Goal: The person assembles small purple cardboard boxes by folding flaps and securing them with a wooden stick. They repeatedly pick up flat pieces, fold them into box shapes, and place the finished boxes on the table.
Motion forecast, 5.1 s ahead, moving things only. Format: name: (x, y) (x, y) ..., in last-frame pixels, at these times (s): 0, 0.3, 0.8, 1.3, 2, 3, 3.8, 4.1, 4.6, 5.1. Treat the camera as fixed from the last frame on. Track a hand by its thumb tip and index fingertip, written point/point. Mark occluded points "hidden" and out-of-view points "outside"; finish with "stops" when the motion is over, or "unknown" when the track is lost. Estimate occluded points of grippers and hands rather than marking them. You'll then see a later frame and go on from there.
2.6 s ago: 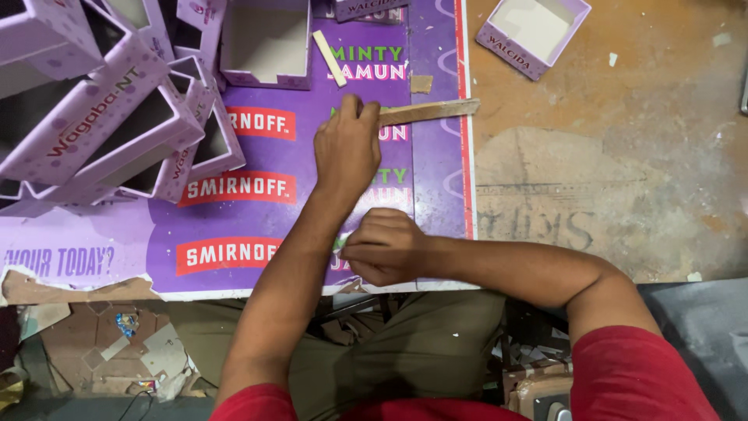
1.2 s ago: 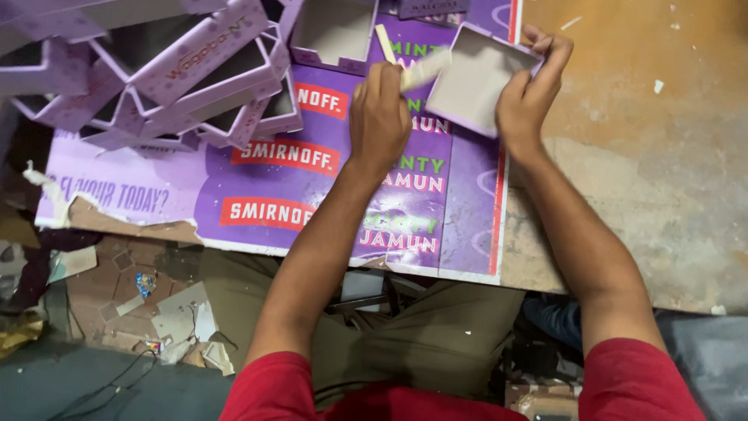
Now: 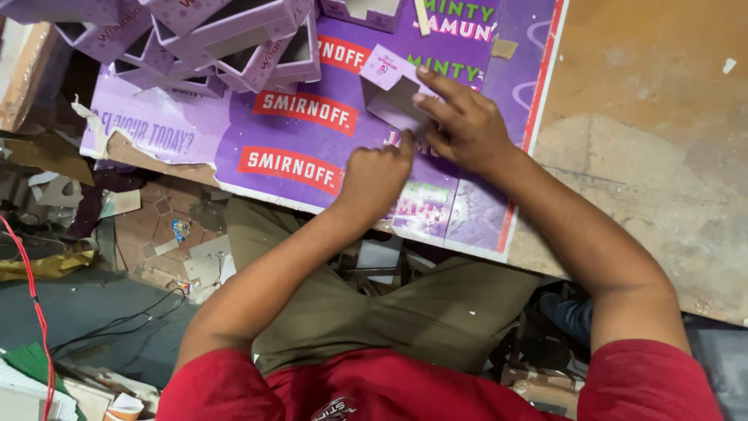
flat wooden stick: (406, 143) (401, 133) hidden hidden (342, 119) (377, 129) (403, 114) (325, 120) (444, 166) (312, 120)
left hand: (393, 163)/(399, 129) (393, 157)/(398, 119) (391, 162)/(403, 130) (394, 158)/(400, 144) (332, 137)/(339, 104) (377, 151)/(372, 114) (393, 142)/(397, 99) (324, 120)/(321, 76) (434, 177)/(446, 139) (311, 134)/(301, 92)
right hand: (427, 123)/(419, 96) (415, 126)/(414, 96) (408, 129)/(410, 102) (405, 128)/(411, 102) (421, 108)/(449, 61) (433, 149)/(436, 102) (421, 149)/(422, 101) (424, 153)/(426, 98) (420, 145)/(416, 102) (399, 148)/(409, 135)

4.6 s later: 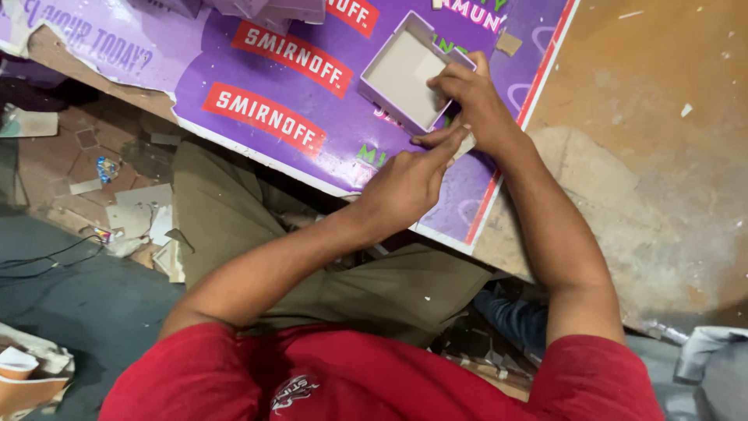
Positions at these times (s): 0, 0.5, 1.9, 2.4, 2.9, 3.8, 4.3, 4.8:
flat wooden stick: (456, 152) (331, 77) (375, 57) (409, 112) (371, 54) (403, 99) (409, 91) (345, 62)
small purple cardboard box: (416, 74) (417, 65) (392, 96) (392, 90) (398, 96) (402, 97) (398, 92) (413, 79)
left hand: (443, 162)/(463, 125) (325, 91)/(326, 43) (357, 95)/(385, 31) (374, 122)/(408, 66) (346, 79)/(369, 29) (374, 108)/(406, 61) (386, 111)/(408, 65) (321, 82)/(334, 38)
right hand: (426, 131)/(431, 87) (409, 128)/(420, 118) (427, 123)/(400, 110) (426, 123)/(403, 118) (433, 122)/(406, 103) (434, 125)/(407, 110) (428, 123)/(407, 119) (392, 143)/(394, 118)

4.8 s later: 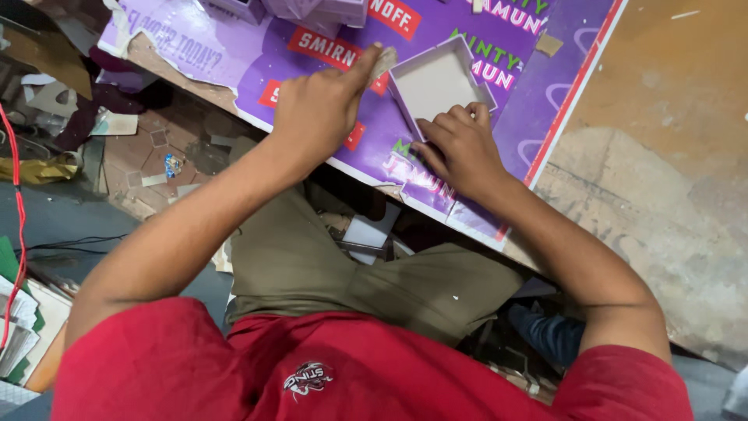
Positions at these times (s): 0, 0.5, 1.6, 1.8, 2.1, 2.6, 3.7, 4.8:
flat wooden stick: (376, 68) hidden (340, 101) (363, 117) (380, 122) hidden (377, 112) (367, 70)
small purple cardboard box: (441, 88) (415, 104) (418, 112) (420, 97) (419, 115) (414, 111) (420, 103) (418, 92)
left hand: (352, 86)/(368, 45) (351, 118)/(376, 82) (324, 119)/(327, 86) (339, 140)/(352, 112) (347, 139)/(368, 111) (373, 170)/(385, 143) (346, 139)/(360, 106) (345, 92)/(351, 51)
right hand: (416, 148)/(419, 124) (401, 177)/(423, 127) (421, 166)/(444, 136) (436, 143)/(450, 131) (425, 162)/(428, 158) (433, 158)/(428, 168) (444, 134)/(443, 138) (458, 123)/(440, 114)

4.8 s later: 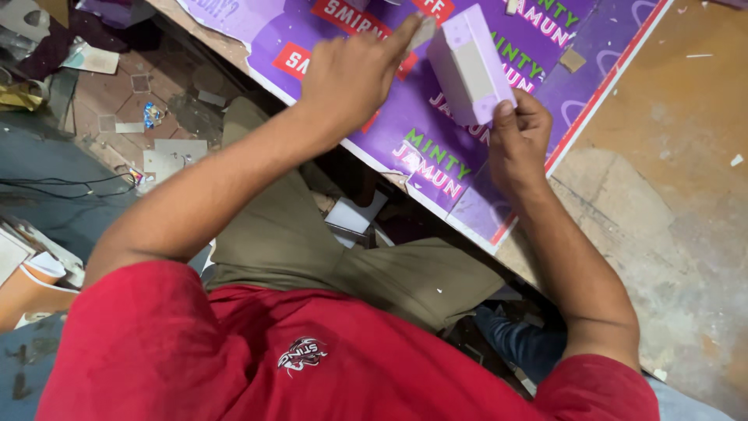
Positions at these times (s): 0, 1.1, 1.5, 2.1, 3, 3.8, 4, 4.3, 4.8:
flat wooden stick: (415, 37) (363, 102) stops
small purple cardboard box: (471, 67) (477, 96) (552, 57) outside outside outside outside outside outside
left hand: (398, 55)/(413, 11) (442, 123)/(438, 67) (443, 123)/(441, 73) (454, 122)/(451, 80) (450, 124)/(446, 90) (448, 123)/(442, 94) (449, 123)/(442, 94) (450, 122)/(442, 95) (449, 125)/(439, 102)
right hand: (509, 103)/(487, 93) (515, 88)/(502, 99) (576, 66)/(573, 75) outside outside outside outside outside outside

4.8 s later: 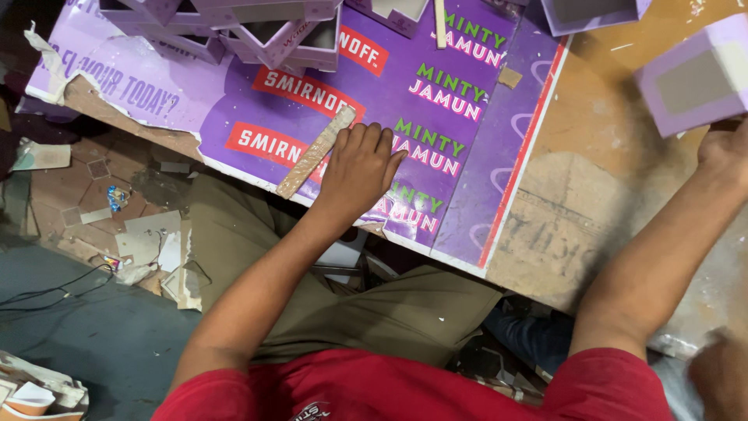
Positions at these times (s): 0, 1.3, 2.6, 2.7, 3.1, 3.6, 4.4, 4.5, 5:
flat wooden stick: (316, 152) (316, 152) (316, 152) (316, 152) (328, 145) (415, 131) (374, 100) (350, 109) (356, 113)
small purple cardboard box: (698, 80) outside (609, 38) stops
small purple cardboard box: (594, 12) (594, 12) (461, 90) (442, 98) (420, 119) (421, 140) (407, 142) (421, 128) (406, 123)
left hand: (403, 156)/(388, 135) (397, 153)/(385, 137) (390, 155)/(383, 144) (381, 158)/(377, 143) (331, 155)/(319, 145) (390, 148)/(413, 101) (363, 128)/(380, 80) (341, 120)/(343, 81) (334, 146)/(351, 101)
right hand: (725, 75)/(703, 80) (731, 195)/outside (451, 120)/(459, 120) (423, 133)/(432, 126) (419, 175)/(430, 159) (458, 163)/(432, 151) (447, 162)/(431, 143) (423, 184)/(422, 161) (398, 184)/(422, 140)

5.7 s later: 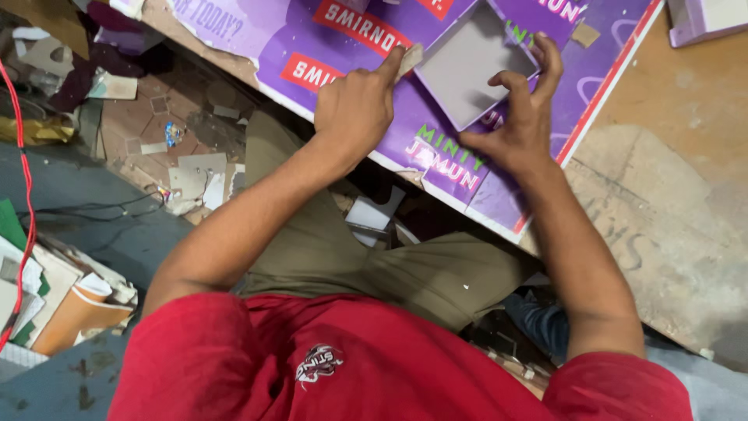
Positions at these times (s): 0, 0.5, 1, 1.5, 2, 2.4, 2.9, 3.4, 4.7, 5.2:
flat wooden stick: (403, 67) (433, 61) (436, 86) (438, 113) (441, 142) (527, 130) (563, 98) (600, 64) (555, 51) outside
small purple cardboard box: (709, 19) (709, 19) (709, 19) (709, 19) (709, 19) (709, 19) (709, 19) (709, 19) (667, 46) (627, 27)
small purple cardboard box: (473, 66) (472, 57) (472, 61) (471, 65) (513, 61) (526, 68) hidden hidden hidden hidden
left hand: (390, 82)/(402, 43) (401, 89)/(418, 55) (410, 86)/(424, 58) (417, 81)/(426, 59) (439, 149)/(436, 131) (512, 136)/(513, 133) (583, 19)/outside (575, 70)/(617, 13) (568, 46)/(575, 41) outside
right hand: (460, 130)/(497, 84) (479, 130)/(476, 121) (480, 122)/(474, 122) (480, 125)/(481, 126) (515, 97)/(534, 95) (588, 96)/(615, 76) (621, 88)/(626, 73) (591, 91)/(606, 78) (624, 60)/(645, 33) (599, 56)/(597, 38)

